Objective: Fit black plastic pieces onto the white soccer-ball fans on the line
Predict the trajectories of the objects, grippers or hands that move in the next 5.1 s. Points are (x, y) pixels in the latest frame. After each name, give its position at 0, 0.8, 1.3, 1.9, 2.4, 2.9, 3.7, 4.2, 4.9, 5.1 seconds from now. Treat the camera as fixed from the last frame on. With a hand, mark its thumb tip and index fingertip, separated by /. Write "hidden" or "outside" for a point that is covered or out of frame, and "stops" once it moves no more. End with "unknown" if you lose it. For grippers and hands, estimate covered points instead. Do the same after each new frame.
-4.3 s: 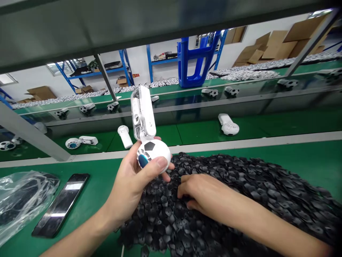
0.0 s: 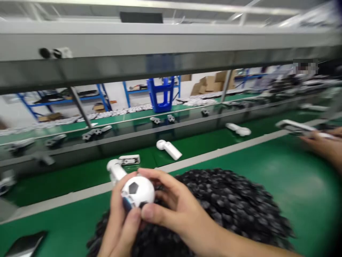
white soccer-ball fan: (131, 187) (125, 197) (124, 193) (100, 196) (128, 201) (130, 202) (123, 205) (133, 213) (126, 203) (104, 207)
black plastic pentagon piece: hidden hidden hidden hidden (144, 204) (137, 214) (140, 233) (143, 231) (133, 211) (101, 184)
left hand: (132, 196)/(128, 177) (145, 214)/(134, 184) (142, 211)/(131, 176) (93, 178)/(105, 173) (124, 203)/(124, 173) (130, 214)/(128, 178) (121, 225)/(115, 175) (133, 233)/(131, 183) (138, 214)/(130, 181) (116, 194)/(107, 166)
right hand: (136, 215)/(137, 172) (127, 217)/(124, 176) (130, 207)/(130, 168) (155, 223)/(157, 223) (141, 203)/(142, 200) (139, 209)/(140, 193) (148, 230)/(139, 245) (128, 236)/(131, 181) (125, 212)/(124, 173) (140, 230)/(135, 212)

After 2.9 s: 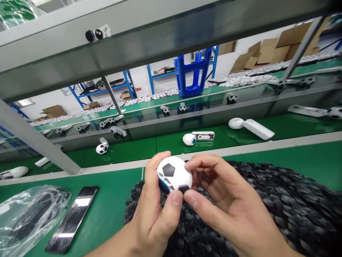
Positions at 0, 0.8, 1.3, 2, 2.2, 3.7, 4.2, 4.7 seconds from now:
white soccer-ball fan: (174, 177) (170, 178) (180, 187) (172, 177) (151, 177) (182, 204) (202, 177) (187, 186)
black plastic pentagon piece: (183, 189) (190, 206) (192, 205) (179, 185) (147, 157) hidden hidden hidden
left hand: (175, 188)/(170, 156) (167, 194)/(161, 150) (181, 204)/(177, 160) (187, 189)/(173, 158) (162, 167)/(149, 142) (186, 183)/(186, 160) unknown
right hand: (184, 185)/(186, 171) (196, 206)/(193, 216) (178, 206)/(174, 159) (172, 185)/(166, 151) (179, 204)/(172, 188) (179, 199)/(178, 158) (211, 199)/(204, 154) (182, 198)/(172, 167)

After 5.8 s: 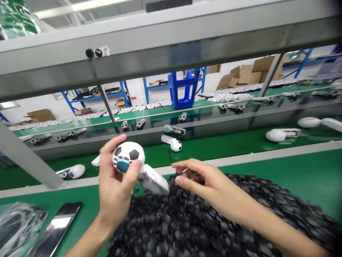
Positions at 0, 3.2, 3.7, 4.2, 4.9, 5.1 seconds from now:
white soccer-ball fan: (138, 166) (204, 143) stops
white soccer-ball fan: hidden hidden (164, 177) (165, 177) (175, 179) (179, 181)

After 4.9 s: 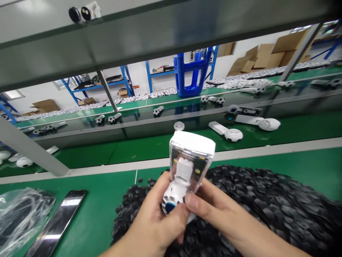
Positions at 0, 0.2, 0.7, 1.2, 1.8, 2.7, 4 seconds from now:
white soccer-ball fan: (184, 177) (190, 180) (187, 174) (143, 148) (152, 161) (165, 180) (154, 172)
left hand: (196, 198)/(191, 177) (198, 210)/(192, 176) (198, 201)/(191, 176) (169, 168)/(159, 158) (167, 182)/(174, 171) (207, 237)/(199, 200) (171, 176)/(162, 158)
right hand: (183, 192)/(170, 178) (182, 200)/(169, 187) (182, 194)/(167, 171) (173, 218)/(166, 219) (191, 206)/(185, 207) (177, 219)/(168, 177) (205, 190)/(187, 187)

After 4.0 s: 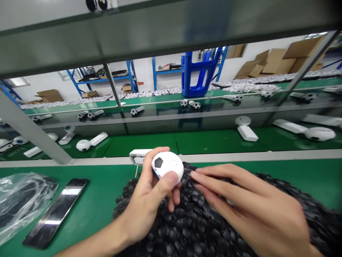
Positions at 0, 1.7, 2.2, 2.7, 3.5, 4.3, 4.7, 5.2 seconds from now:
white soccer-ball fan: (159, 164) (169, 176) (169, 174) (171, 177) (178, 183) (141, 151) (148, 168) (175, 182)
left hand: (177, 169)/(167, 152) (184, 198)/(177, 155) (183, 197)/(175, 155) (185, 205)/(179, 157) (218, 223)/(193, 167) (164, 156)/(144, 142) (158, 155)/(149, 143) (185, 202)/(173, 160)

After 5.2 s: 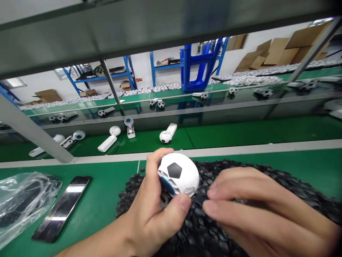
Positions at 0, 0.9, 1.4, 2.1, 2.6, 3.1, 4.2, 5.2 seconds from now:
white soccer-ball fan: (177, 176) (193, 187) (176, 189) (180, 193) (184, 195) (189, 199) (183, 199) (190, 131)
black plastic pentagon piece: (203, 197) (184, 172) (178, 163) (181, 164) (182, 165) (189, 173) (188, 170) hidden
black plastic pentagon piece: hidden hidden hidden hidden (201, 184) (196, 194) hidden hidden
left hand: (188, 194)/(175, 154) (222, 212)/(193, 168) (189, 172)/(175, 148) (192, 177)/(179, 153) (185, 176)/(176, 151) (192, 190)/(178, 153) (202, 190)/(184, 158) (164, 169)/(168, 160)
right hand: (218, 209)/(198, 206) (185, 199)/(179, 161) (216, 202)/(206, 197) (203, 171)/(195, 173) (244, 216)/(203, 192) (203, 191)/(201, 195) (177, 182)/(169, 159) (181, 129)/(184, 127)

